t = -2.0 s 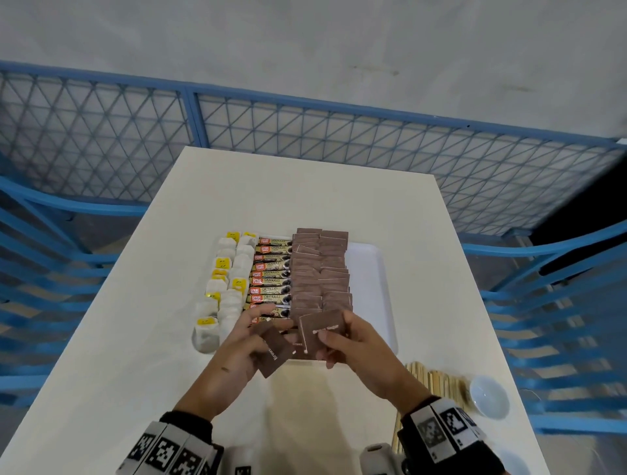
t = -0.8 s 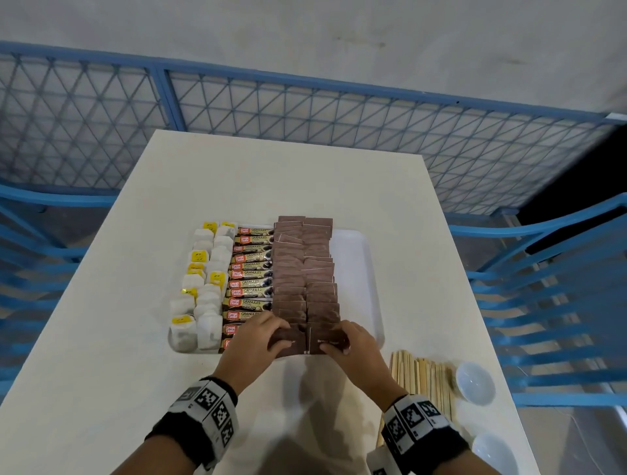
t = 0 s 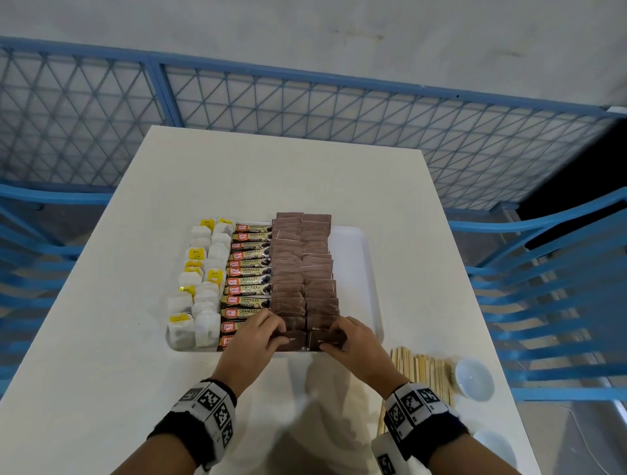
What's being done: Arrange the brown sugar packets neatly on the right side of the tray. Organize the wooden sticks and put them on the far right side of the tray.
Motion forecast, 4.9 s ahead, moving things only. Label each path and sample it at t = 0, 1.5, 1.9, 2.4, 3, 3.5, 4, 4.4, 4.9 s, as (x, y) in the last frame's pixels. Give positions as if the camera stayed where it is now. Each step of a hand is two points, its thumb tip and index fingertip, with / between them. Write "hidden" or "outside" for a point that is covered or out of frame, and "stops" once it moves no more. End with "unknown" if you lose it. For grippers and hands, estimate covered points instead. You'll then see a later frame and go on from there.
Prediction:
bundle of wooden sticks: (418, 383) (416, 397) (414, 397) (404, 396) (390, 392) (364, 362) (330, 338) (306, 341) (299, 353)
single wooden stick: hidden hidden hidden hidden hidden (397, 418) (397, 418) (383, 399) (374, 366)
left hand: (285, 341)/(283, 335) (404, 391)/(403, 367) (405, 385)/(400, 367) (398, 367)/(394, 370) (390, 338)/(382, 348) (367, 314)/(373, 321) (334, 296)/(341, 306) (320, 299)/(318, 302) (316, 305)/(317, 308)
right hand: (321, 342)/(329, 332) (419, 397)/(433, 377) (413, 390)/(424, 376) (399, 383)/(393, 380) (374, 371)/(374, 362) (349, 352)/(348, 316) (381, 341)/(377, 336) (381, 380)/(389, 397) (368, 357)/(371, 366)

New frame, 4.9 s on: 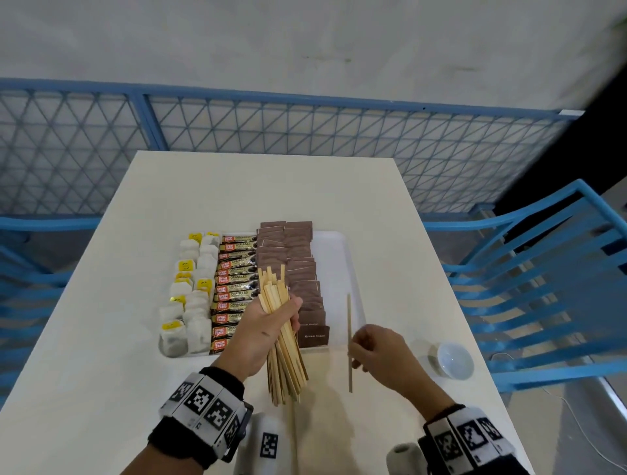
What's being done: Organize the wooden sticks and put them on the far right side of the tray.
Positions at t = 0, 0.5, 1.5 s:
bundle of wooden sticks: (281, 336) (253, 342) (247, 347)
single wooden stick: (350, 343) (276, 348) hidden
single wooden stick: (295, 438) (295, 438) (304, 313)
left hand: (298, 299)/(299, 301) (276, 307)/(276, 307) (262, 309)/(258, 313)
right hand: (351, 345)/(353, 353) (280, 329)/(277, 336) (321, 328)/(320, 334)

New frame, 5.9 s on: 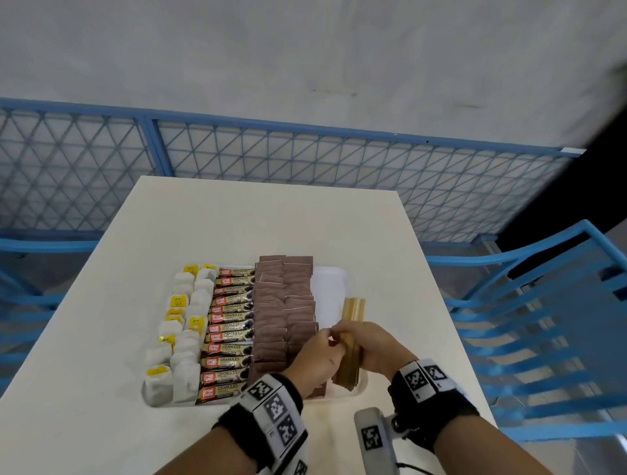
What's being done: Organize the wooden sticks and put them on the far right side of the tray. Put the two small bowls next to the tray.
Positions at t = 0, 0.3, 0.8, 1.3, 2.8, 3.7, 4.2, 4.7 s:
bundle of wooden sticks: (350, 343) (342, 334) (338, 330) (337, 334) (279, 246) stops
white tray of packets: (257, 332) (257, 332) (257, 332) (257, 332) (222, 272) (212, 242) stops
left hand: (341, 344)/(342, 348) (337, 336)/(344, 337) (339, 336)/(346, 336) (320, 334)/(329, 323) (140, 326)/(134, 307) (128, 292)/(118, 274) (282, 354)/(291, 350) (438, 422)/(452, 401)
right hand: (332, 333)/(331, 336) (327, 327)/(328, 330) (337, 326)/(342, 330) (351, 324)/(349, 316) (291, 315)/(308, 277) (283, 284)/(292, 255) (364, 398)/(361, 383) outside/(473, 468)

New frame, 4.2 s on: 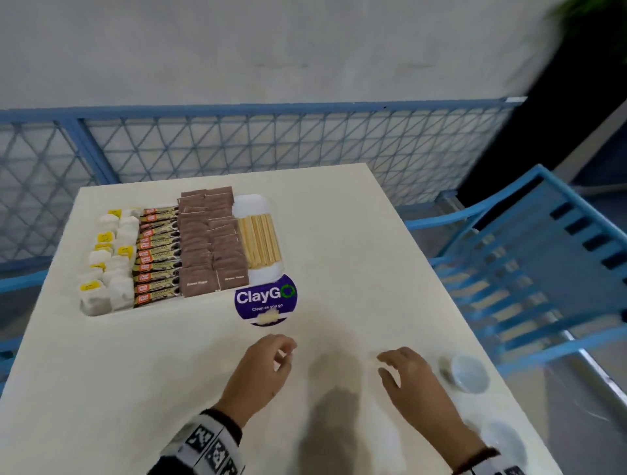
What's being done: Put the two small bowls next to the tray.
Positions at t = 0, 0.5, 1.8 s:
small white bowl: (468, 373) (472, 374) (318, 267)
small white bowl: (502, 445) (507, 438) (355, 227)
left hand: (289, 353)/(298, 346) (451, 382)/(459, 359) (331, 278)/(304, 244)
right hand: (379, 376)/(373, 362) (468, 432)/(486, 413) (344, 247)/(346, 215)

